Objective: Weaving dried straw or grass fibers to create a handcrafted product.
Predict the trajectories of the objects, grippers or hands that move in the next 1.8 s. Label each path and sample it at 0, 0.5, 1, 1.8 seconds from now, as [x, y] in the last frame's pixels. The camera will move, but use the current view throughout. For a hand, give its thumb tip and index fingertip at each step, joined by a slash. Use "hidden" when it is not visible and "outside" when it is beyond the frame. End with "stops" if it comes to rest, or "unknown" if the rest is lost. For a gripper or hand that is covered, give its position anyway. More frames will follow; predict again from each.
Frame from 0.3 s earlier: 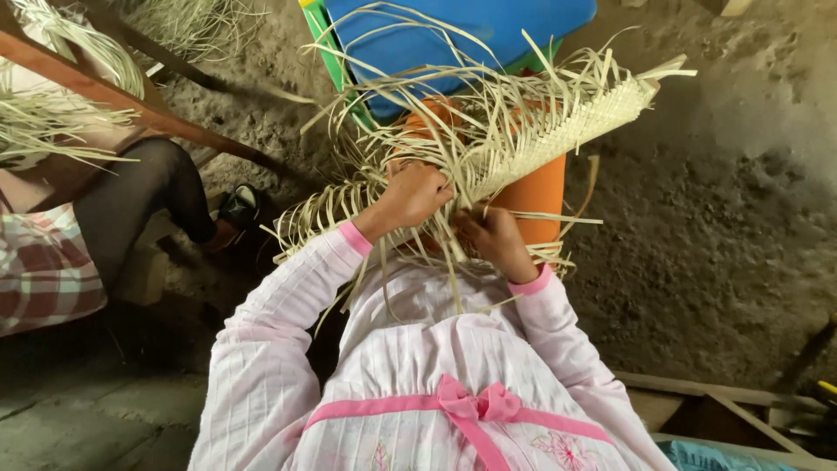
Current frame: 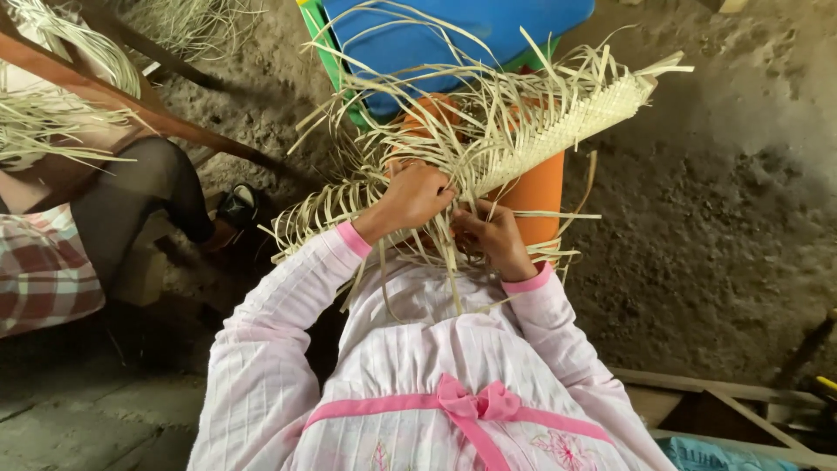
right hand: [454, 213]/[457, 217] [482, 182]/[492, 177] [458, 183]/[465, 182] [449, 223]/[455, 215]

